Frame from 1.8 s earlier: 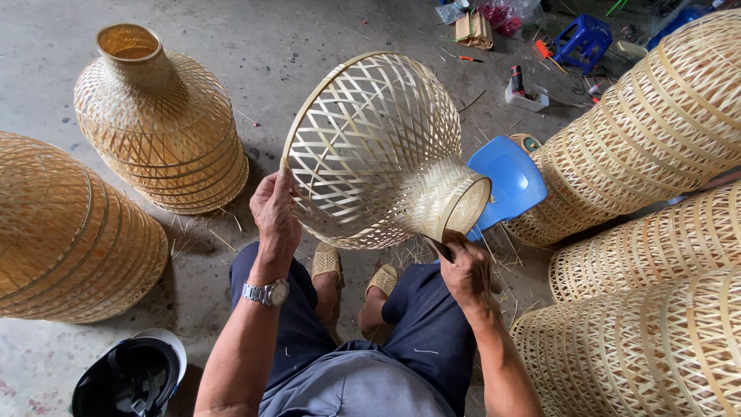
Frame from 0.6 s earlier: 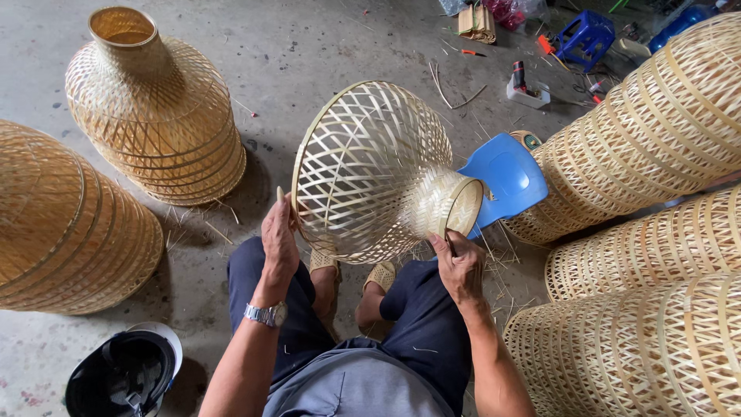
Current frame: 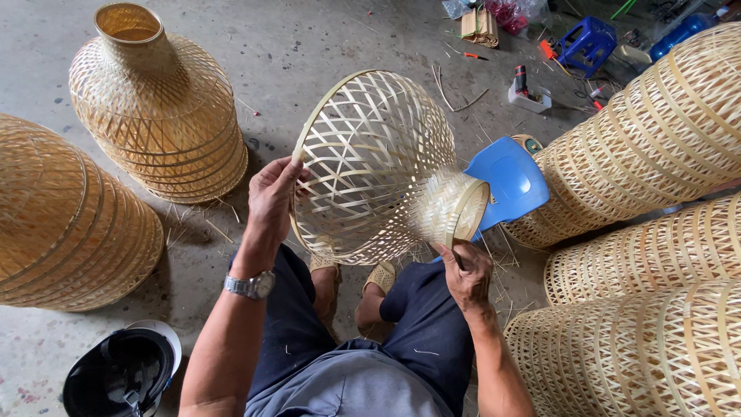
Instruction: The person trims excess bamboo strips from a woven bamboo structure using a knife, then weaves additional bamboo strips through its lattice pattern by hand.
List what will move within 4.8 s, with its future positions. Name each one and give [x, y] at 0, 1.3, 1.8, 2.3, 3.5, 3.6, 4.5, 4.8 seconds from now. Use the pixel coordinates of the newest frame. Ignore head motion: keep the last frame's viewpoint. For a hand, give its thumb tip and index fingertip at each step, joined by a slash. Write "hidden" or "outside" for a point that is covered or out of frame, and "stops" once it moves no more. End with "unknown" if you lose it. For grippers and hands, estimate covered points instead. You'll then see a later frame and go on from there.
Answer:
woven bamboo lampshade: [384, 171] [387, 178] [381, 180] [379, 180] [370, 164] [368, 164] [394, 166] [404, 173]
knife with wooden handle: [460, 262] [467, 271] [460, 268] [457, 277] [443, 258] [443, 256] [495, 155] [497, 146]
left hand: [294, 160]/[304, 159] [294, 170]/[300, 159] [287, 182]/[291, 167] [277, 187]/[277, 172] [261, 215]/[263, 203] [266, 214]/[267, 203] [301, 210]/[319, 206] [316, 208]/[331, 208]
right hand: [439, 246]/[447, 251] [444, 257]/[448, 259] [435, 267]/[440, 257] [434, 259]/[442, 262] [420, 241]/[430, 252] [425, 239]/[430, 249] [442, 145]/[446, 134] [438, 136]/[451, 135]

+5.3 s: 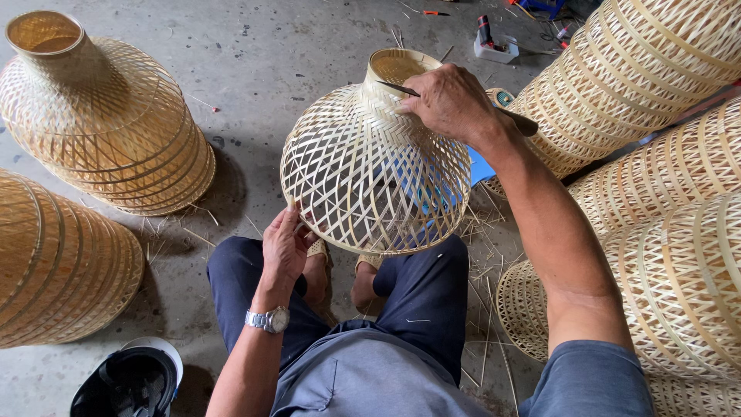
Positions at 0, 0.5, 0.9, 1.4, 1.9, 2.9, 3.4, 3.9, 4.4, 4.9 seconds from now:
woven bamboo lampshade: [376, 160] [381, 163] [355, 152] [354, 140] [347, 144] [344, 133] [347, 176] [357, 194] [397, 168] [417, 168]
knife with wooden handle: [459, 105] [466, 105] [462, 114] [455, 124] [448, 159] [448, 216] [435, 255] [428, 252] [484, 117] [493, 99]
left hand: [290, 206]/[304, 204] [292, 204]/[306, 201] [295, 217]/[301, 206] [295, 216]/[301, 199] [258, 190]/[269, 186] [233, 149]/[235, 132] [248, 137]/[247, 122] [265, 149]/[275, 146] [329, 227]/[337, 224] [375, 252]/[383, 253]
right hand: [400, 105]/[420, 107] [404, 105]/[422, 97] [420, 128]/[441, 125] [424, 131]/[445, 132] [420, 159]/[430, 152] [422, 210]/[442, 217] [403, 246]/[429, 264] [406, 242]/[410, 250] [448, 112]/[457, 111] [445, 108]/[441, 97]

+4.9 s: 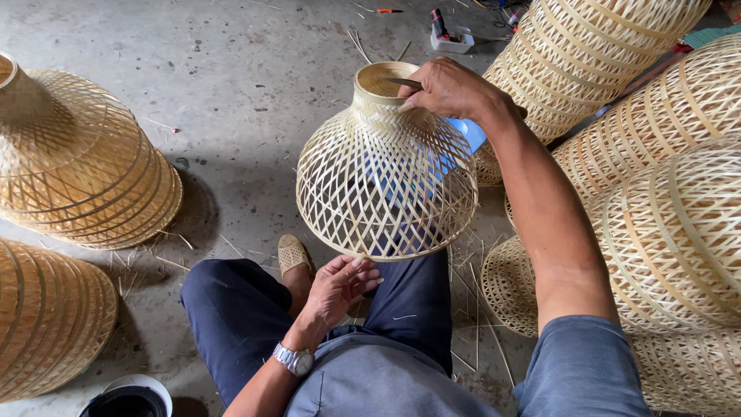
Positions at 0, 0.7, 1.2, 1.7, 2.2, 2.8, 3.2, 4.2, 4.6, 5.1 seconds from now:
woven bamboo lampshade: [387, 171] [389, 166] [371, 140] [345, 122] [338, 136] [343, 150] [347, 160] [415, 119] [402, 117] [390, 117]
knife with wooden handle: [454, 95] [446, 96] [442, 89] [448, 99] [457, 108] [455, 109] [459, 110] hidden hidden hidden
left hand: [356, 261]/[364, 261] [354, 257]/[362, 256] [340, 245]/[348, 240] [303, 228]/[311, 219] [284, 227]/[291, 209] [288, 229]/[293, 208] [295, 228]/[290, 200] [398, 309]/[422, 278] [397, 307]/[421, 272] [397, 308]/[420, 271]
right hand: [407, 109]/[403, 98] [403, 103]/[398, 94] [391, 92]/[391, 81] [400, 88]/[402, 80] [419, 96]/[429, 87] [421, 101]/[430, 93] [425, 104]/[431, 100] [448, 163]/[434, 130] [445, 162]/[431, 131] [443, 162]/[430, 135]

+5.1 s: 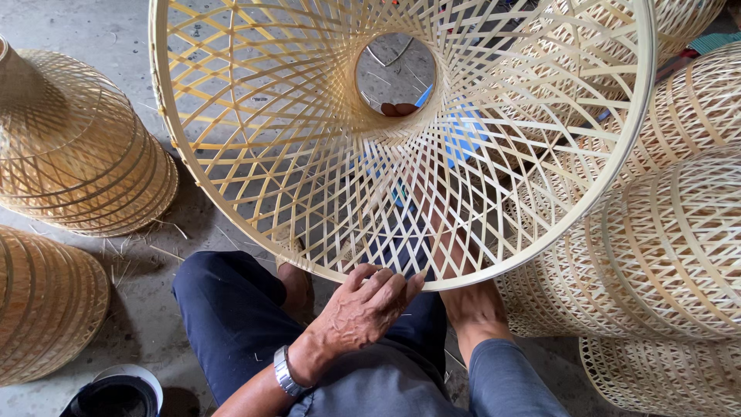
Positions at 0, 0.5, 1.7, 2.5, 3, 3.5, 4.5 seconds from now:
woven bamboo lampshade: [401, 110] [408, 113] [314, 139] [297, 146] [291, 142] [293, 141] [302, 131]
left hand: [395, 306]/[422, 270] [398, 309]/[425, 273] [394, 243]/[409, 211] [397, 245]/[404, 221] [396, 238]/[398, 220] [396, 238]/[395, 221] [388, 248]/[400, 231]
right hand: [452, 160]/[440, 132] [447, 153]/[435, 126] [445, 147]/[435, 127] [440, 147]/[431, 131] [434, 148]/[426, 135] [432, 145]/[424, 135] [424, 146]/[417, 139]

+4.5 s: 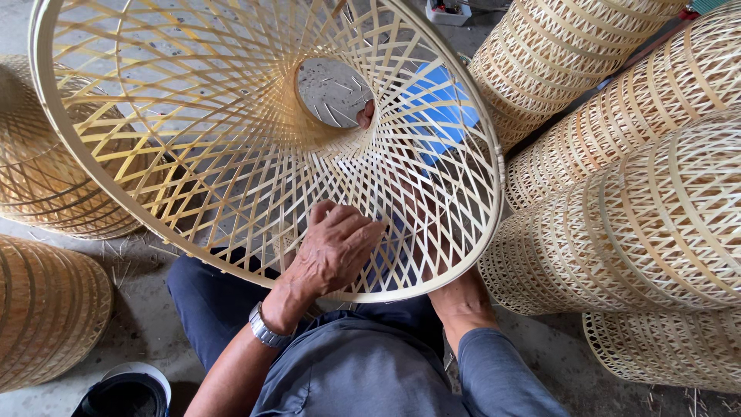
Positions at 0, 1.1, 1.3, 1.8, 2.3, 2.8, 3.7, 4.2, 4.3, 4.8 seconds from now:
woven bamboo lampshade: [284, 130] [277, 141] [277, 140] [279, 137] [367, 104] [379, 95] [366, 102] [330, 99] [328, 99] [332, 107]
left hand: [376, 242]/[387, 225] [378, 241]/[400, 208] [387, 234]/[396, 202] [360, 220]/[379, 195] [125, 240]/[99, 210] [263, 265]/[267, 226] [376, 288]/[370, 245] [417, 226]/[432, 177] [417, 225]/[434, 178] [372, 190]/[384, 153]
right hand: [410, 136]/[404, 130] [407, 135]/[400, 134] [406, 135]/[400, 133] [405, 135]/[399, 135] [407, 136]/[400, 138] [404, 138]/[398, 141] [403, 132]/[396, 137] [401, 123]/[394, 131] [400, 124]/[392, 131] [405, 134]/[399, 141]

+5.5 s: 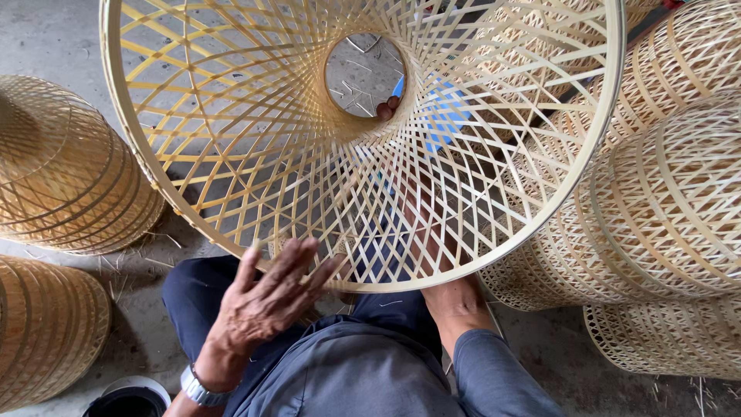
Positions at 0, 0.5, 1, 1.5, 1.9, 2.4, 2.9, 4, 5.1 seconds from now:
woven bamboo lampshade: [362, 110] [340, 122] [297, 129] [284, 132] [283, 127] [274, 137] [275, 141] [291, 182] [305, 203]
knife with wooden handle: hidden hidden [410, 189] [457, 172] [397, 214] [373, 201] [384, 201] [404, 183] [393, 278]
left hand: [325, 293]/[331, 257] [315, 290]/[330, 253] [267, 251]/[267, 240] [207, 242]/[230, 237] [209, 247]/[225, 232] [209, 251]/[230, 241] [212, 255]/[230, 239] [221, 245]/[236, 245] [195, 179]/[223, 182]
right hand: [400, 138]/[393, 146] [400, 141]/[394, 149] [398, 150]/[397, 158] [455, 153]/[448, 118] [349, 213]/[346, 158] [309, 209]/[284, 160] [318, 203]/[293, 163] [381, 181]/[377, 150] [367, 249]/[386, 261]

